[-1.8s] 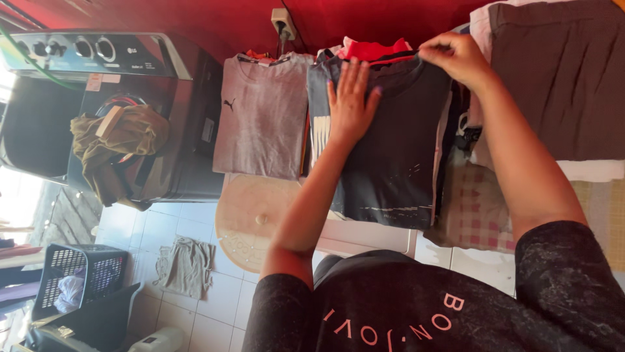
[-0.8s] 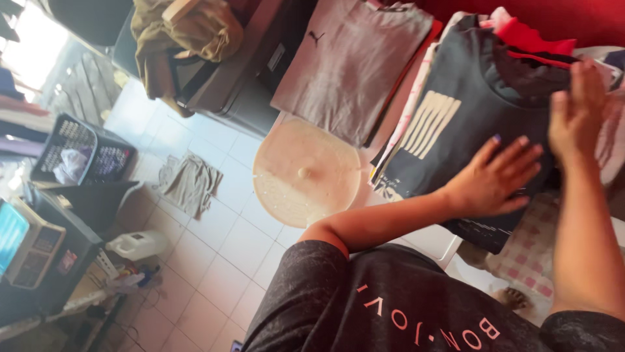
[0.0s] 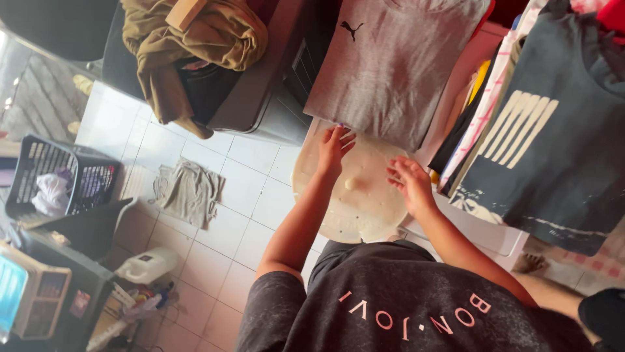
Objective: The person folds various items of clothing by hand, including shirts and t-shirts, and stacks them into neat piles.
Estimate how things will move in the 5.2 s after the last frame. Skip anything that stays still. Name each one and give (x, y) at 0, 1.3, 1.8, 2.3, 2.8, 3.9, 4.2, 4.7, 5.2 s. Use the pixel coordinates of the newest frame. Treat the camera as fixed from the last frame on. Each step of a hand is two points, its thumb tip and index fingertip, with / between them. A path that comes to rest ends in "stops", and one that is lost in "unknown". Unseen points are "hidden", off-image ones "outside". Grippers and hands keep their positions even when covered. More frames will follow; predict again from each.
gray Puma t-shirt: (391, 64) (388, 67) (367, 149) (378, 182) outside (601, 120) (578, 136) stops
black star-print t-shirt: hidden hidden (397, 58) (397, 58) (397, 58) (397, 58) (397, 58) (399, 60) (424, 5)
left hand: (340, 127)/(342, 126) (320, 86)/(325, 81) (312, 178)/(314, 177) (281, 158)/(296, 142) (511, 63)/(527, 3) (440, 167)/(432, 147) (383, 135)/(367, 123) (341, 102)/(341, 101) (329, 73)/(349, 75)
right hand: (397, 163)/(396, 157) (431, 125)/(441, 106) (402, 202)/(406, 188) (442, 200)/(436, 175) outside (615, 209)/outside (561, 206)/(569, 208) (372, 131)/(376, 101) (434, 35)/(440, 28)

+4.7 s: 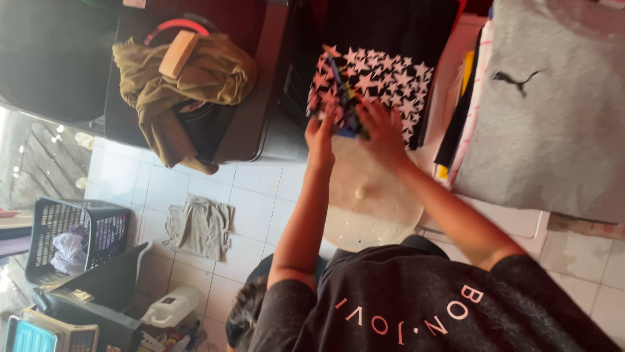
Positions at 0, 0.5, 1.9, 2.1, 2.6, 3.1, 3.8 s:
black star-print t-shirt: (376, 68) (391, 16) (397, 40) (385, 65) (388, 77) (386, 76) (383, 73)
left hand: (329, 113)/(328, 112) (312, 87)/(332, 86) unknown
right hand: (362, 137)/(361, 108) (406, 40)/(410, 33) (474, 40)/(487, 25) (432, 92)/(442, 81) (424, 122)/(429, 118) (407, 118)/(410, 113) (404, 124)/(410, 116)

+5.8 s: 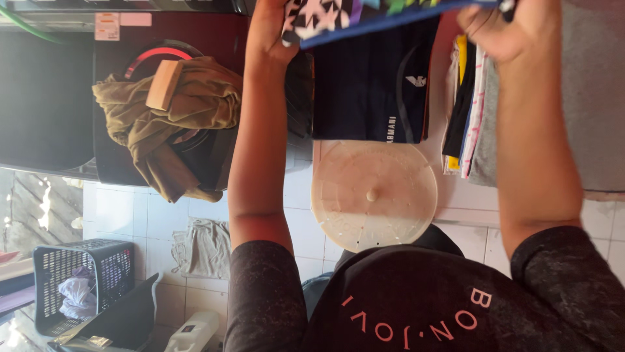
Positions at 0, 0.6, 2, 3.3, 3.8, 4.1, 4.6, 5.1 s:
gray Puma t-shirt: (594, 98) (594, 98) (588, 76) (393, 18) (369, 69) (368, 69) (366, 63) (366, 63)
navy t-shirt with white stripes: hidden hidden hidden (574, 100) (574, 100) (574, 100) (574, 100) (556, 90)
black star-print t-shirt: (361, 12) (386, 70) (366, 77) (366, 77) (366, 77) hidden hidden hidden
blue folded garment: (381, 25) (357, 134) hidden hidden hidden hidden hidden hidden
left hand: outside (323, 100)/(322, 79) (449, 171)/(444, 169) (268, 25)/(277, 25) (298, 117)/(300, 103) (302, 130)/(299, 122) (391, 165)/(397, 159) (473, 176)/(467, 181)
right hand: outside (424, 117)/(430, 102) outside (512, 4)/(504, 1) (426, 112)/(427, 97) (410, 122)/(423, 109) outside (621, 170)/outside

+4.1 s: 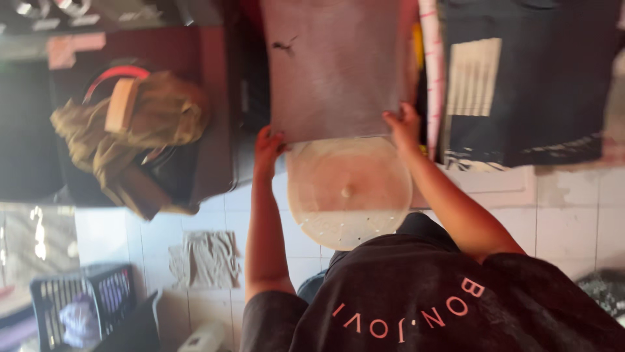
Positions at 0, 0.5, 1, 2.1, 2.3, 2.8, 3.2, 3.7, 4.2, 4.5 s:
navy t-shirt with white stripes: (527, 78) (527, 78) (514, 69) (500, 137) (376, 62) (323, 54) (336, 64) stops
left hand: (280, 133)/(276, 126) (370, 158)/(375, 152) (449, 160)/(444, 165) (391, 158)/(401, 152) (256, 56)/(280, 44) (267, 109)/(271, 112) (288, 132)/(292, 128) (308, 105)/(300, 80) (317, 94)/(293, 74) (369, 136)/(357, 119)
right hand: (385, 113)/(396, 100) (586, 145)/(606, 131) (584, 138)/(592, 135) (603, 98)/(581, 91) outside (369, 89)/(379, 70) (379, 105)/(384, 82) (347, 74)/(346, 50) (310, 26)/outside (508, 122)/(521, 99)

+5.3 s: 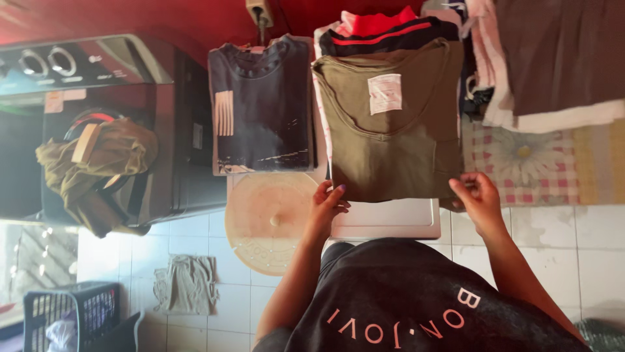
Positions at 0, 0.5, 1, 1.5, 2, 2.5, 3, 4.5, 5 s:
olive green t-shirt: (393, 125) (401, 127) (385, 118) (360, 159) (249, 77) (275, 106) (254, 106) stops
black Guess t-shirt: (386, 37) (386, 37) (386, 37) (386, 37) (386, 37) (386, 37) (386, 37) (382, 106) (382, 102)
left hand: (339, 187)/(337, 185) (361, 173)/(369, 166) (349, 162)/(362, 155) (263, 181)/(273, 175) (162, 100)/(174, 95) (221, 146)/(225, 147) (220, 162)/(217, 172) (326, 179)/(324, 179) (324, 160)/(329, 160)
right hand: (455, 183)/(460, 181) (463, 189)/(467, 193) (455, 179)/(416, 176) (426, 147)/(417, 131) (277, 78)/(280, 57) (304, 133)/(317, 116) (296, 151)/(312, 133) (440, 175)/(446, 169) (447, 152)/(448, 152)

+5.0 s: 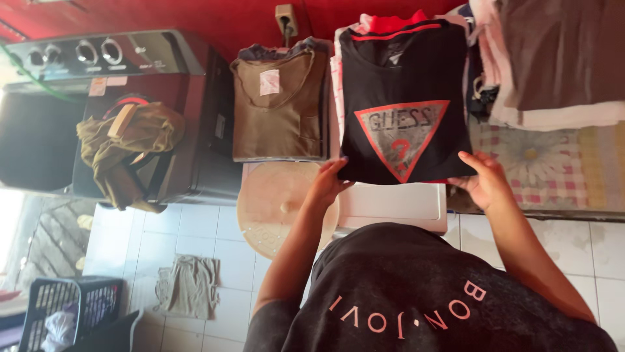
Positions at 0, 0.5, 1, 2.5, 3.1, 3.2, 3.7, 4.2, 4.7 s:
black Guess t-shirt: (402, 106) (377, 140) (235, 99) (276, 100) stops
red polo shirt: (395, 22) (395, 22) (395, 22) (395, 22) (409, 107) (409, 104) (404, 103) (346, 132) (399, 122)
left hand: (343, 159)/(348, 159) (273, 161)/(281, 147) (148, 118)/(155, 105) (255, 168)/(232, 161) (357, 180)/(353, 173) (354, 174)/(354, 174) (355, 139)/(363, 137) (253, 126)/(272, 112) (345, 153)/(350, 135)
right hand: (467, 155)/(468, 155) (471, 145)/(456, 123) (297, 92)/(287, 79) (305, 189)/(314, 162) (455, 178)/(469, 168) (458, 178)/(467, 169) (454, 142)/(454, 126) (411, 107)/(407, 69) (452, 157)/(459, 126)

